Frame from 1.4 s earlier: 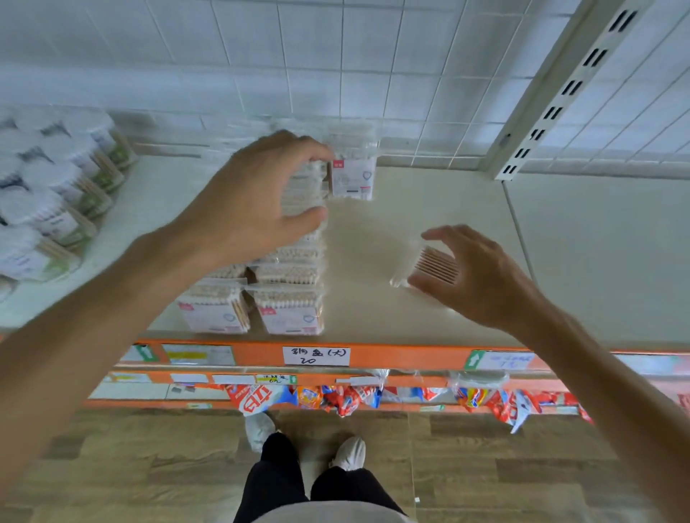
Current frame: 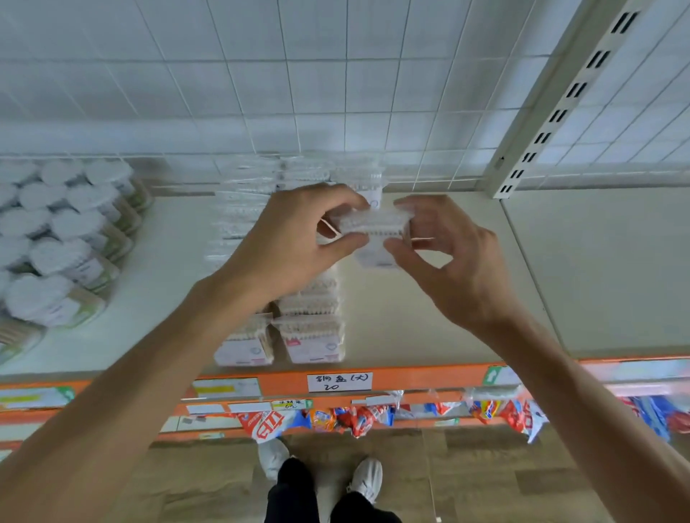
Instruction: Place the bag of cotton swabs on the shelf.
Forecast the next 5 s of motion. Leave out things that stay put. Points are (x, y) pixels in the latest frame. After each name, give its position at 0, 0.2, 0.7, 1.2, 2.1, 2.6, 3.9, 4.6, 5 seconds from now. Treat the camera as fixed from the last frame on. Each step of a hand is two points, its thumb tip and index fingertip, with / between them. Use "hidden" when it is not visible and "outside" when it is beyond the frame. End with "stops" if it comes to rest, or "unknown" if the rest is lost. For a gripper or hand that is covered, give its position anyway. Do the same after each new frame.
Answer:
bag of cotton swabs: (374, 235) (376, 235) (381, 236) (362, 220) (362, 221) (362, 221) hidden hidden hidden
left hand: (367, 239)/(367, 208) (367, 235)/(366, 208) (346, 223)/(357, 183) (326, 217)/(335, 177) (331, 221)/(341, 184) (333, 219)/(342, 180) outside outside outside
right hand: (393, 239)/(398, 203) (393, 235)/(398, 209) (402, 222)/(405, 211) (378, 207)/(378, 196) (374, 215)/(388, 188) (374, 222)/(394, 192) outside outside outside

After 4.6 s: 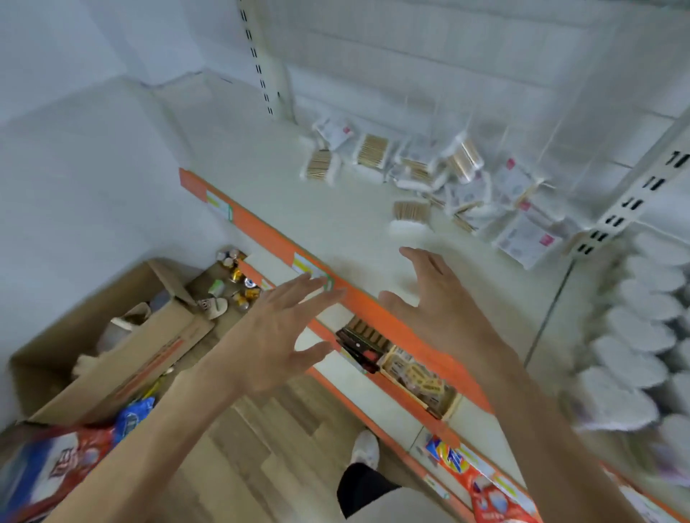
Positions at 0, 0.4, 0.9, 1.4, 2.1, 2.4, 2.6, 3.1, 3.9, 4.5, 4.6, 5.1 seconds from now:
bag of cotton swabs: (319, 165) (319, 165) (319, 165) (313, 150) (267, 178) (275, 182) (277, 188) (283, 195) (415, 507) outside outside outside
bag of cotton swabs: (373, 151) (373, 151) (373, 151) (354, 164) (329, 196) (325, 205) (322, 205) (314, 203) outside outside outside hidden
left hand: (333, 343)/(342, 288) (271, 257)/(279, 216) (306, 181)/(312, 152) (296, 153)/(303, 155) (257, 189)/(261, 183) (268, 191)/(273, 168) (270, 185)/(280, 170) (277, 187)/(291, 176) (413, 485)/(442, 503) outside outside outside
right hand: (385, 287)/(402, 242) (312, 222)/(326, 191) (338, 172)/(359, 145) (350, 175)/(358, 154) (320, 196)/(333, 185) (325, 205)/(336, 194) (323, 206)/(331, 195) (312, 201)/(324, 194) outside outside outside unknown

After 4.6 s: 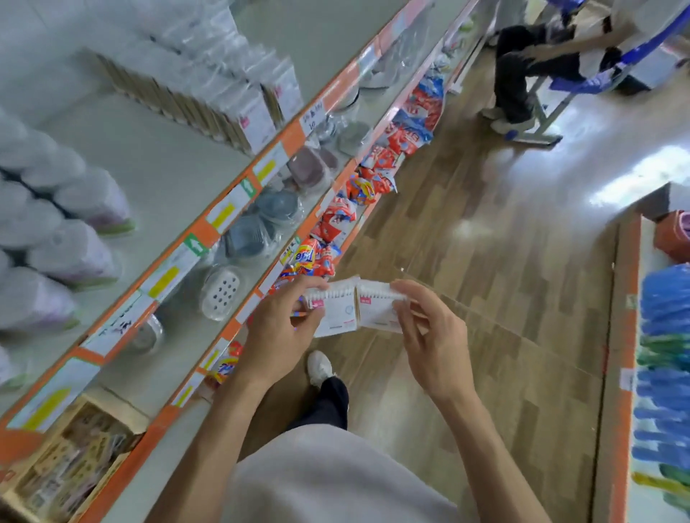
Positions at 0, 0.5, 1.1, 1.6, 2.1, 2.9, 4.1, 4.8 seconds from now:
bag of cotton swabs: (332, 308) (328, 149) (308, 65) (326, 62) (331, 50) (344, 55) (251, 12) (258, 28)
bag of cotton swabs: (379, 305) (367, 135) (341, 57) (337, 51) (238, 17) (233, 35) hidden hidden
left hand: (320, 309)/(328, 290) (319, 151)/(323, 131) (300, 70)/(297, 49) (323, 69)/(311, 54) (330, 63)/(322, 37) (343, 61)/(333, 41) (254, 12)/outside (274, 40)/(239, 6)
right hand: (401, 302)/(392, 290) (385, 134)/(374, 119) (353, 52)/(342, 39) (343, 39)/(330, 33) (245, 3)/outside (239, 36)/(223, 1) (246, 2)/outside (252, 11)/outside

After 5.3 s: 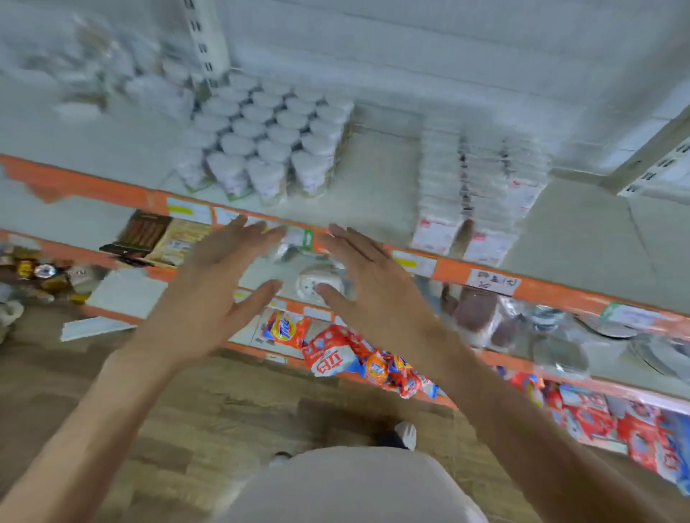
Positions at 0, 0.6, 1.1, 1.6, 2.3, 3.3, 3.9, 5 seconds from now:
bag of cotton swabs: (82, 106) (82, 106) (82, 106) (82, 106) (82, 106) (50, 121) (34, 122) outside
left hand: (278, 280)/(281, 232) outside outside outside outside outside outside outside
right hand: (321, 286)/(322, 241) (3, 381)/outside outside outside outside/(11, 94) (7, 127)/(24, 107) outside/(11, 110) outside

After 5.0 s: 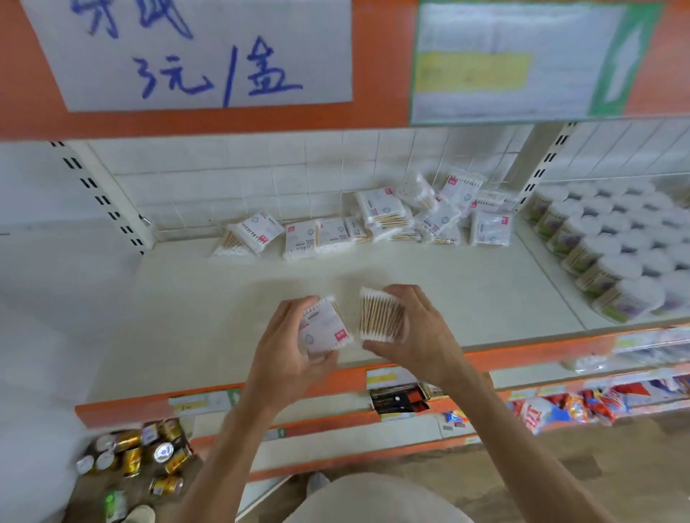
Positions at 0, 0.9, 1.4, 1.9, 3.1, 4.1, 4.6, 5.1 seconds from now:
bag of cotton swabs: (383, 316) outside outside outside outside outside stops
bag of cotton swabs: (322, 329) outside outside outside outside outside outside outside
left hand: (334, 352)/(321, 301) outside outside outside outside outside outside outside
right hand: (364, 344)/(383, 291) outside outside outside outside outside outside outside

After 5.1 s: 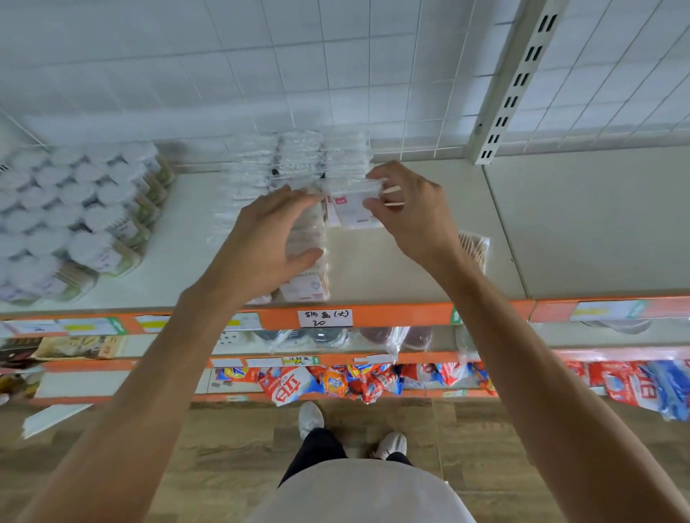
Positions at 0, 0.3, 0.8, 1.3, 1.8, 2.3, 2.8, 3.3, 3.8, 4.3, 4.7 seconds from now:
bag of cotton swabs: (472, 252) (472, 252) (472, 252) (455, 239) (483, 186) (335, 315) (343, 200) (348, 219) (343, 230) (345, 235) hidden
bag of cotton swabs: (355, 205) (345, 208) (347, 225) (347, 225) (347, 225) (347, 225) (347, 225) hidden hidden hidden hidden
left hand: (316, 255)/(313, 202) (314, 259)/(307, 212) (321, 269)/(324, 220) (393, 252)/(410, 195) (427, 204)/(427, 165) (288, 359)/(245, 143) (267, 230)/(286, 129) (277, 215)/(302, 167) (289, 214)/(314, 168) (280, 222)/(307, 175) (233, 241)/(255, 201)
right hand: (369, 199)/(371, 180) (357, 206)/(357, 189) (389, 236)/(403, 199) (447, 268)/(446, 216) (469, 216)/(461, 148) (398, 227)/(383, 224) (355, 160)/(355, 147) (366, 205)/(364, 196) (356, 214)/(353, 207) (357, 218)/(358, 180) (287, 224)/(280, 162)

